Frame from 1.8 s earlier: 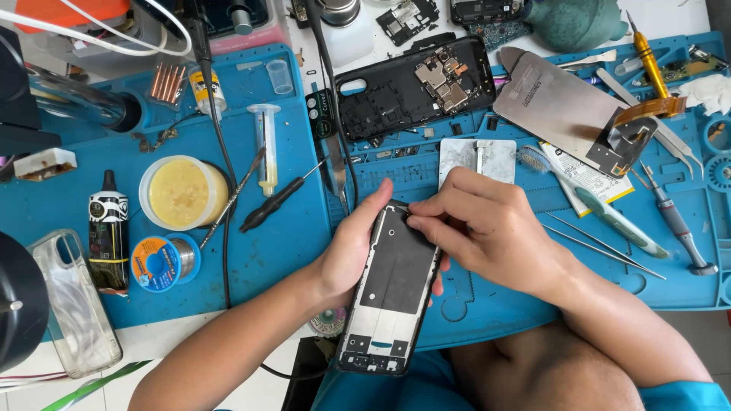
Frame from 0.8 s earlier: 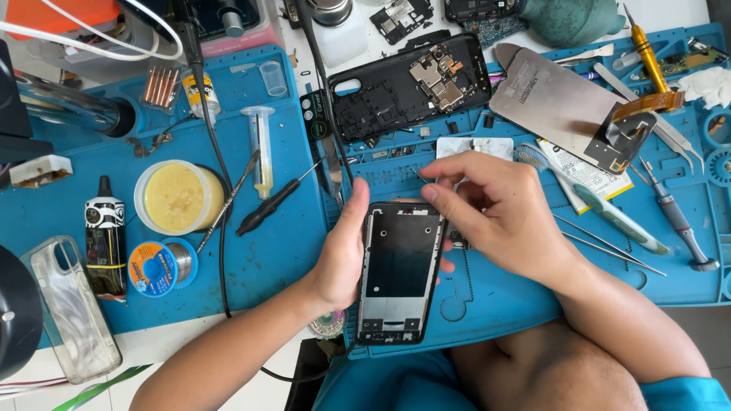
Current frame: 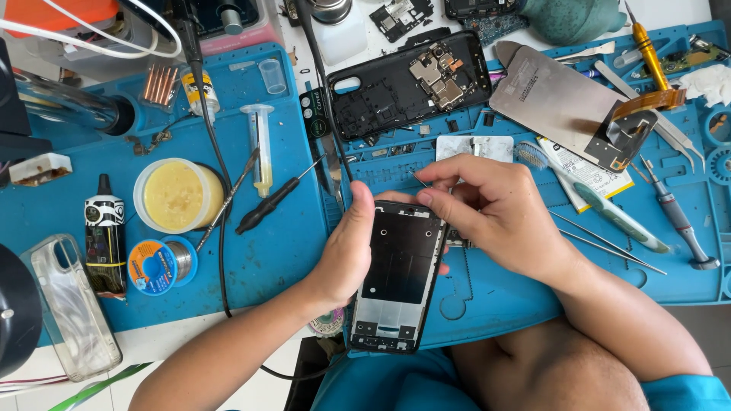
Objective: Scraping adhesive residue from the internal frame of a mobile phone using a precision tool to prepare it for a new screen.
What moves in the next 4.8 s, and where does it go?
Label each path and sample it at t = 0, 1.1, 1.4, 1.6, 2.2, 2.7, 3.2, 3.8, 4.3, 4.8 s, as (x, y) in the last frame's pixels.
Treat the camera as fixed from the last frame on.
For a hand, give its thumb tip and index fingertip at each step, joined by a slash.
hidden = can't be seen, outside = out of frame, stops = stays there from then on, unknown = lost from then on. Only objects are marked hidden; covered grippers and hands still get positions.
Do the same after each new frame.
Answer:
black and silver phone frame: (397, 277) (396, 281) (395, 285) (394, 285) (393, 286) (395, 285) (394, 295) stops
silver precision knife: (427, 186) (422, 189) (420, 191) (426, 188) hidden hidden (455, 203) (447, 212) (443, 192) (468, 196)
left hand: (362, 184)/(435, 210) (371, 185)/(436, 207) (415, 215)/(427, 200) (424, 240)/(425, 201) (423, 241)/(424, 196) (415, 236)/(424, 197) (426, 251)/(443, 217) (425, 258)/(445, 205) (420, 254)/(440, 218) (423, 252)/(440, 223)
right hand: (425, 199)/(419, 182) (423, 197)/(417, 180) (419, 202)/(412, 185) (421, 200)/(417, 183) (424, 212)/(409, 196) (430, 200)/(419, 189) (425, 223)/(412, 190) (418, 228)/(406, 213) (438, 196)/(412, 189) (425, 213)/(416, 189)

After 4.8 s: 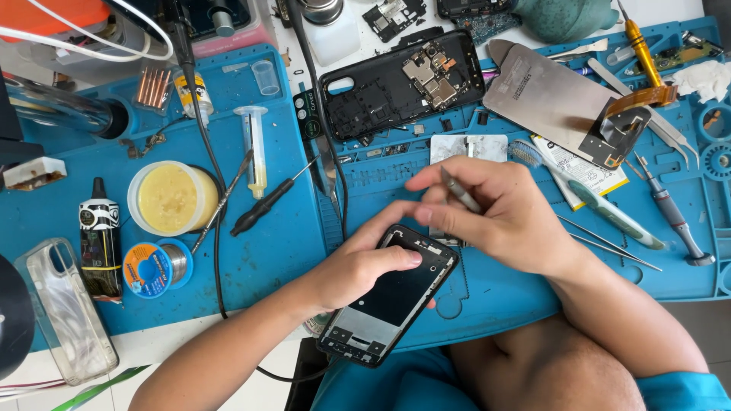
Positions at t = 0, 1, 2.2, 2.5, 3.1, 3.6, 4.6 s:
black and silver phone frame: (389, 297) (384, 300) (389, 288) (388, 286) (386, 285) (385, 280) (395, 259)
silver precision knife: (463, 195) (434, 216) (457, 193) (456, 194) (457, 198) (457, 191) (393, 209)
left hand: (418, 252)/(436, 222) (417, 253)/(435, 207) (415, 223)/(427, 204) (388, 195)/(426, 199) (410, 229)/(419, 192) (381, 201)/(415, 183) (353, 173)/(407, 173)
right hand: (420, 213)/(411, 189) (412, 224)/(398, 201) (425, 216)/(408, 147) (424, 225)/(406, 151) (421, 222)/(406, 154) (418, 213)/(409, 146) (407, 219)/(391, 200)

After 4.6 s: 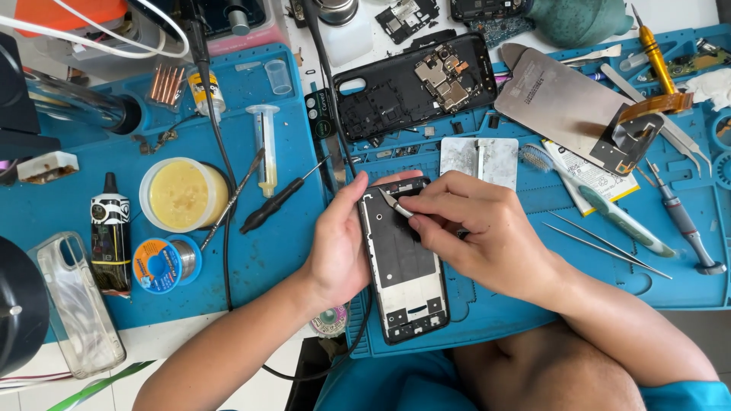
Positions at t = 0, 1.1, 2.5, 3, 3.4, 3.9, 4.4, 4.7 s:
silver precision knife: (403, 210) (403, 220) (400, 232) (422, 252) (428, 257) (415, 237) (403, 218) (400, 219)
left hand: (364, 173)/(417, 175) (371, 179)/(421, 207) (374, 181)/(411, 203) (372, 181)/(419, 198) (370, 179)/(428, 192) (369, 177)/(423, 193) (365, 183)/(426, 177) (365, 183)/(427, 176)
right hand: (416, 220)/(401, 201) (416, 227)/(398, 207) (411, 239)/(393, 225) (416, 254)/(393, 244) (419, 263)/(396, 253) (421, 278)/(399, 270) (419, 226)/(401, 211) (415, 226)/(397, 211)

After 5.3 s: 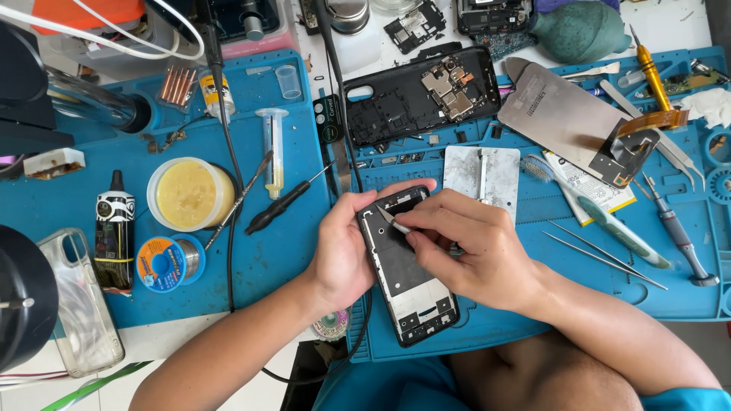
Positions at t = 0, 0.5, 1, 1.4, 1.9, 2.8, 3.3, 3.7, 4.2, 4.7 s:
black and silver phone frame: (409, 266) (408, 267) (407, 269) (405, 270) (402, 271) (402, 277) (399, 281) (402, 280) (401, 285) (401, 288)
silver precision knife: (401, 227) (399, 227) (382, 217) (379, 216) (376, 217) (382, 230) (386, 232) (391, 233) (391, 241) (388, 249)
left hand: (372, 190)/(430, 184) (374, 191)/(431, 186) (370, 187)/(422, 183) (338, 166)/(423, 186) (332, 166)/(426, 190) (333, 167)/(421, 171) (336, 170)/(418, 176) (386, 191)/(402, 229) (393, 201)/(400, 237) (393, 205)/(396, 238)
right hand: (414, 235)/(400, 220) (412, 232)/(398, 220) (403, 236)/(384, 216) (400, 234)/(377, 212) (399, 233)/(376, 213) (396, 235)/(377, 215) (400, 239)/(377, 219) (403, 238)/(383, 218) (404, 248)/(382, 227) (402, 258)/(378, 240)

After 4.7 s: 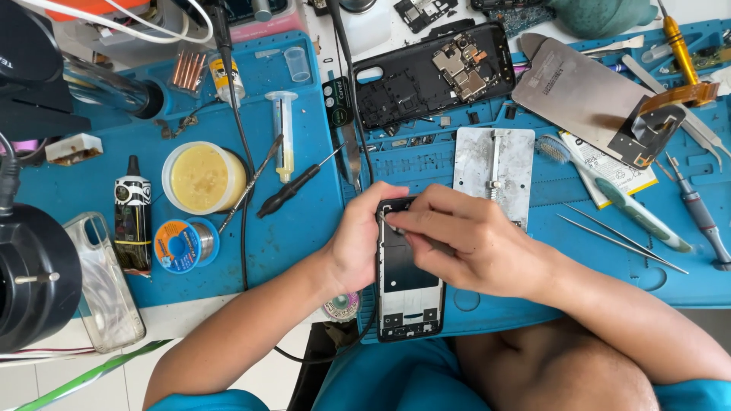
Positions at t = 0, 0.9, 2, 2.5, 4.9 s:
black and silver phone frame: (411, 269) (412, 273) (407, 259) (403, 252) (443, 136)
silver precision knife: (399, 229) (406, 244) (391, 245) hidden (505, 212)
left hand: (404, 186)/(407, 219) (408, 193)/(460, 209) (390, 178)/(448, 188) (377, 172)/(440, 182) unknown
right hand: (412, 239)/(388, 221) (417, 249)/(393, 236) (404, 258)/(381, 236) (403, 267)/(379, 251) (475, 177)/(472, 156)

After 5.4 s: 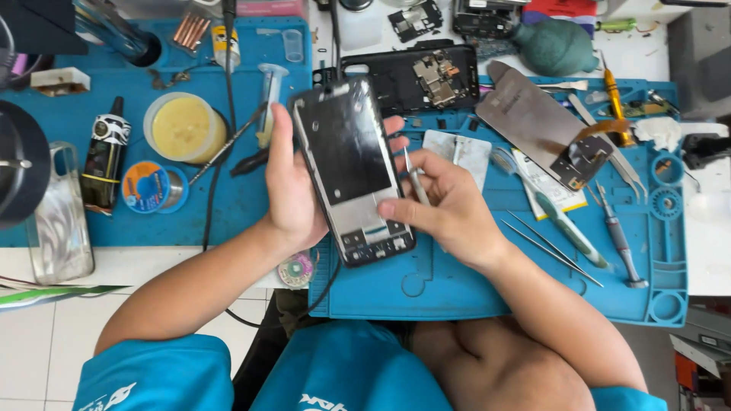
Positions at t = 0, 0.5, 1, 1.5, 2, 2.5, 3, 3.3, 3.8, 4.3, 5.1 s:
black and silver phone frame: (352, 171) (358, 197) (369, 189) (371, 183) (370, 179) (369, 177) (368, 180) stops
silver precision knife: (418, 186) (444, 175) (476, 160) (456, 168) (450, 169) (448, 172) (446, 185) (446, 192) stops
left hand: (279, 112)/(386, 116) (325, 116)/(402, 146) (335, 118)/(381, 135) (349, 111)/(411, 129) (347, 108)/(410, 131) (347, 106)/(408, 131) (350, 109)/(407, 135) stops
right hand: (383, 208)/(393, 180) (418, 173)/(388, 139) (371, 172)/(360, 160) (359, 162)/(356, 161) (356, 160)/(352, 159) (354, 164)/(350, 165) (353, 170)/(349, 169) (353, 176)/(350, 176) (355, 184)/(352, 184) stops

